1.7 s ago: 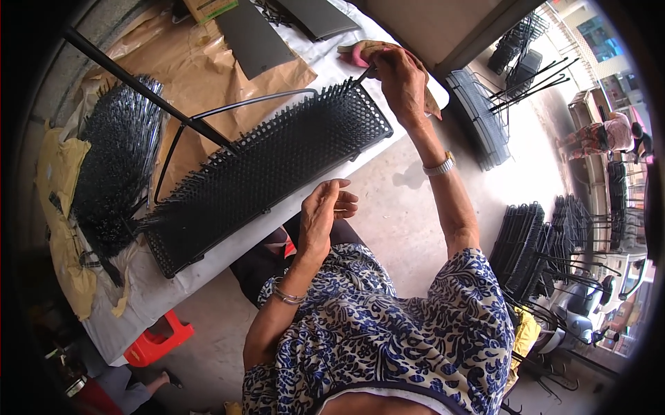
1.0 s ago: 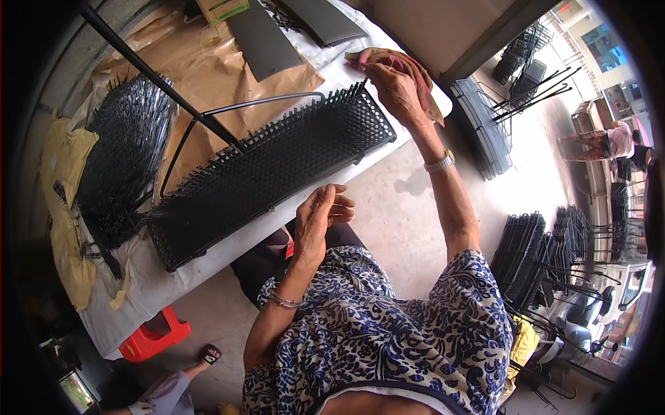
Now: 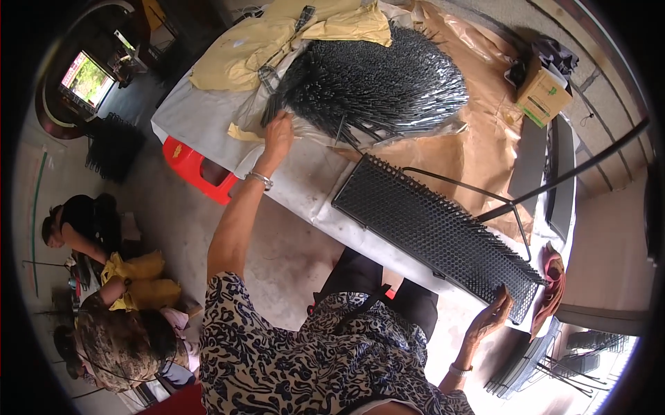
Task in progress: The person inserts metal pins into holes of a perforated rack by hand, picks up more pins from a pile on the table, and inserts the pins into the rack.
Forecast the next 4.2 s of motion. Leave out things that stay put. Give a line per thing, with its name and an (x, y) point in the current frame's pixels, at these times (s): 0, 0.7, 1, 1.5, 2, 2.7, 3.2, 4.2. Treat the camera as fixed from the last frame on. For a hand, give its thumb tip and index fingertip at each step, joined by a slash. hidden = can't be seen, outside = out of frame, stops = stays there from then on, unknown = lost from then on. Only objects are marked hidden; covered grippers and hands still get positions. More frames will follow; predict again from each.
bunch of metal pins: hidden hidden hidden hidden hidden (331, 113) (304, 96) (306, 124)
left hand: (288, 126)/(292, 114) (311, 121)/(330, 105) (317, 118)/(330, 108) (309, 126)/(328, 109) (316, 120)/(329, 109) (338, 117)/(336, 106) (309, 76)/(310, 80) (320, 128)/(313, 130)
right hand: (503, 294)/(504, 285) (497, 286)/(502, 278) (499, 287)/(503, 279) (497, 289)/(502, 280) (500, 287)/(501, 282) (499, 285)/(503, 279) (476, 210)/(472, 195) (322, 159)/(326, 160)

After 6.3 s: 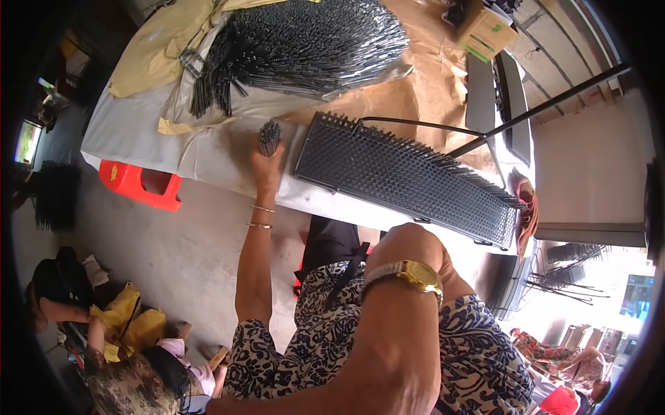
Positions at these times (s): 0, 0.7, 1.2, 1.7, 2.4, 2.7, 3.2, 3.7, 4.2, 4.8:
bunch of metal pins: (270, 138) (263, 149) (287, 179) (311, 189) (325, 199) (328, 206) (324, 208) (320, 205) (312, 203) (312, 203)
metal pin: hidden hidden hidden hidden hidden hidden (348, 188) (344, 184) (350, 162) (335, 109)
left hand: (282, 142)/(275, 138) (284, 146)/(281, 142) (311, 184)/(313, 170) (331, 197)/(333, 187) (343, 204)/(346, 198) (347, 217)/(349, 213) (344, 212)/(349, 208) (340, 209)/(343, 210) (326, 201)/(332, 202) (328, 201)/(333, 199)
right hand: (256, 310)/(217, 278) (308, 255)/(293, 232) (300, 156)/(295, 146) (326, 164)/(328, 161) (336, 171)/(332, 162) (361, 166)/(353, 145) (354, 162)/(351, 158) (350, 156)/(344, 155) (371, 128)/(367, 129) (351, 96)/(352, 92)

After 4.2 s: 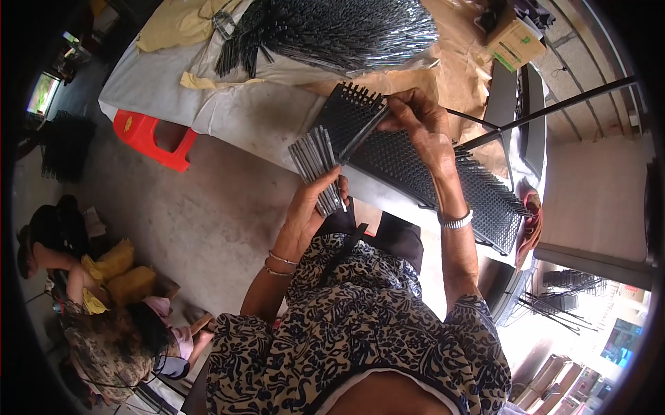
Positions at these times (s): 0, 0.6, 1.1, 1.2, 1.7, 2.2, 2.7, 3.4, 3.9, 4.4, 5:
bunch of metal pins: (320, 168) (320, 169) (321, 167) (320, 167) (326, 171) (321, 170) (328, 161) (340, 170) (340, 171) (338, 159) (346, 171)
metal pin: (364, 132) (357, 81) (350, 85) hidden hidden hidden hidden hidden hidden hidden hidden
left hand: (334, 169)/(340, 170) (336, 169)/(342, 168) (335, 166)/(341, 166) (336, 166)/(342, 166) (344, 175)/(350, 173) (341, 169)/(348, 168) (339, 156)/(350, 157) (355, 178)/(357, 177) (357, 179)/(359, 177) (349, 159)/(357, 161) (362, 181)/(364, 174)
right hand: (388, 102)/(385, 104) (373, 71)/(375, 69) (355, 81)/(354, 72) (356, 84)/(356, 71) (341, 138)/(339, 134) (345, 142)/(346, 146) (350, 202)/(349, 174) (374, 134)/(372, 136) (386, 112)/(383, 118) (367, 196)/(361, 184) (372, 152)/(372, 168)

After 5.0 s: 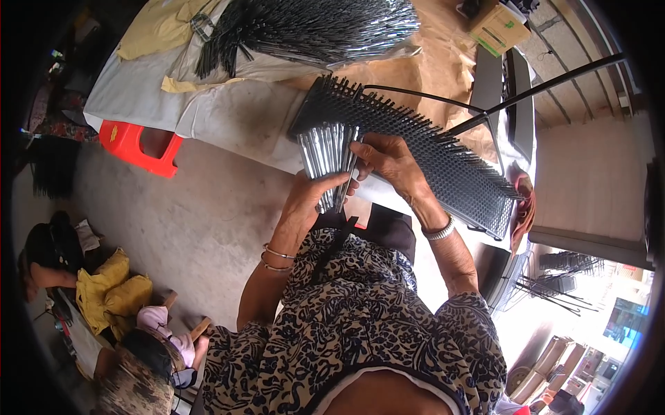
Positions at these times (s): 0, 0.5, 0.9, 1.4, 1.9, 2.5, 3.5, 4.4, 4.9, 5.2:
bunch of metal pins: (329, 165) (323, 168) (303, 161) (304, 150) (288, 178) (292, 190) (291, 191) (309, 179) (314, 170) (332, 166)
metal pin: hidden (345, 172) (352, 122) (355, 122) (365, 94) (352, 81) (344, 81) hidden hidden hidden
metal pin: hidden hidden hidden hidden (329, 144) (332, 156) (329, 153) (351, 147) (358, 142) (379, 90)
left hand: (346, 174)/(349, 166) (341, 179)/(345, 172) (321, 157)/(327, 159) (321, 146)/(328, 146) (305, 172)/(309, 174) (306, 186)/(312, 189) (304, 188)/(310, 189) (329, 176)/(333, 181) (333, 167)/(337, 171) (347, 165)/(354, 160)
right hand: (355, 143)/(356, 159) (355, 139)/(352, 141) (381, 96)/(380, 97) (384, 92)/(382, 94) (390, 72)/(387, 73) (366, 68)/(370, 65) (348, 75)/(348, 70) (375, 112)/(368, 110) (383, 110)/(376, 108) (398, 85)/(401, 83)

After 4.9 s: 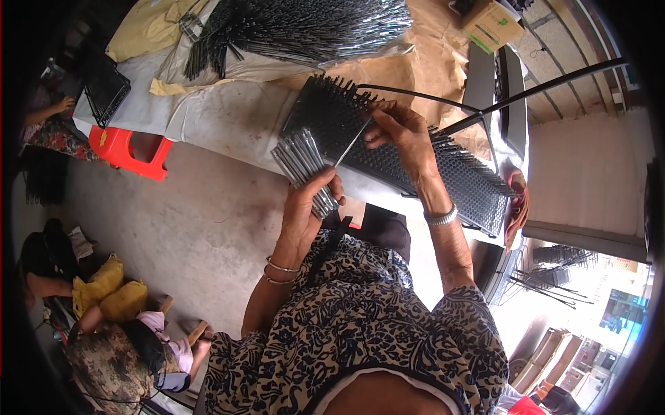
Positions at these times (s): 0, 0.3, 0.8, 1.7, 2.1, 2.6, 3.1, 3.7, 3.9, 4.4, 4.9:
bunch of metal pins: (309, 172) (326, 167) (327, 167) (331, 169) (321, 167) stops
metal pin: (352, 143) (374, 90) (346, 81) hidden hidden hidden hidden hidden hidden hidden hidden
metal pin: hidden hidden hidden (356, 164) (379, 105) (364, 90) hidden hidden hidden hidden hidden
metal pin: hidden hidden hidden hidden hidden hidden hidden (370, 98) (364, 87) (363, 85) hidden
left hand: (328, 169)/(331, 173) (341, 166)/(348, 161) (345, 167)/(348, 168) (351, 173)/(352, 168) (337, 166)/(338, 166) (340, 166)/(342, 167) stops
right hand: (378, 110)/(371, 108) (394, 84)/(397, 82) (352, 83)/(352, 74) (360, 141)/(354, 135) (392, 96)/(397, 92) (373, 87)/(376, 82) (344, 134)/(343, 130) (385, 87)/(389, 85) (378, 81)/(385, 77) (372, 79)/(377, 74) (358, 95)/(364, 81)

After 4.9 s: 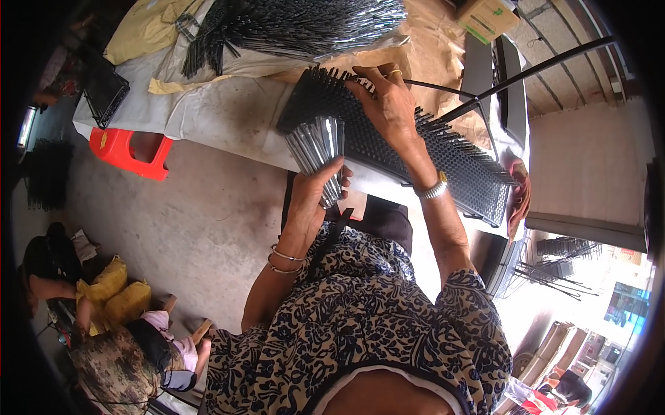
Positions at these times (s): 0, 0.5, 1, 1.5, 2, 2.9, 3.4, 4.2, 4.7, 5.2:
bunch of metal pins: (321, 159) (329, 163) (330, 162) (332, 168) (331, 161) (333, 164) (331, 165) (338, 158) (345, 168) (337, 165)
metal pin: hidden hidden (350, 153) (387, 94) (368, 81) hidden hidden hidden hidden hidden
left hand: (339, 159)/(341, 160) (347, 162)/(350, 160) (349, 162)/(350, 162) (349, 167)/(351, 170) (345, 158)/(349, 163) (353, 162)/(357, 161) (347, 159)/(352, 159) (351, 159)/(358, 160) (367, 172)/(367, 170) (358, 168)/(359, 166)
right hand: (353, 85)/(359, 72) (350, 136)/(348, 129) (352, 132)/(351, 133) (398, 85)/(404, 83) (374, 82)/(378, 74) (357, 136)/(360, 141) (358, 136)/(359, 142) (362, 190)/(363, 173) (377, 139)/(375, 141) (375, 136)/(372, 137)

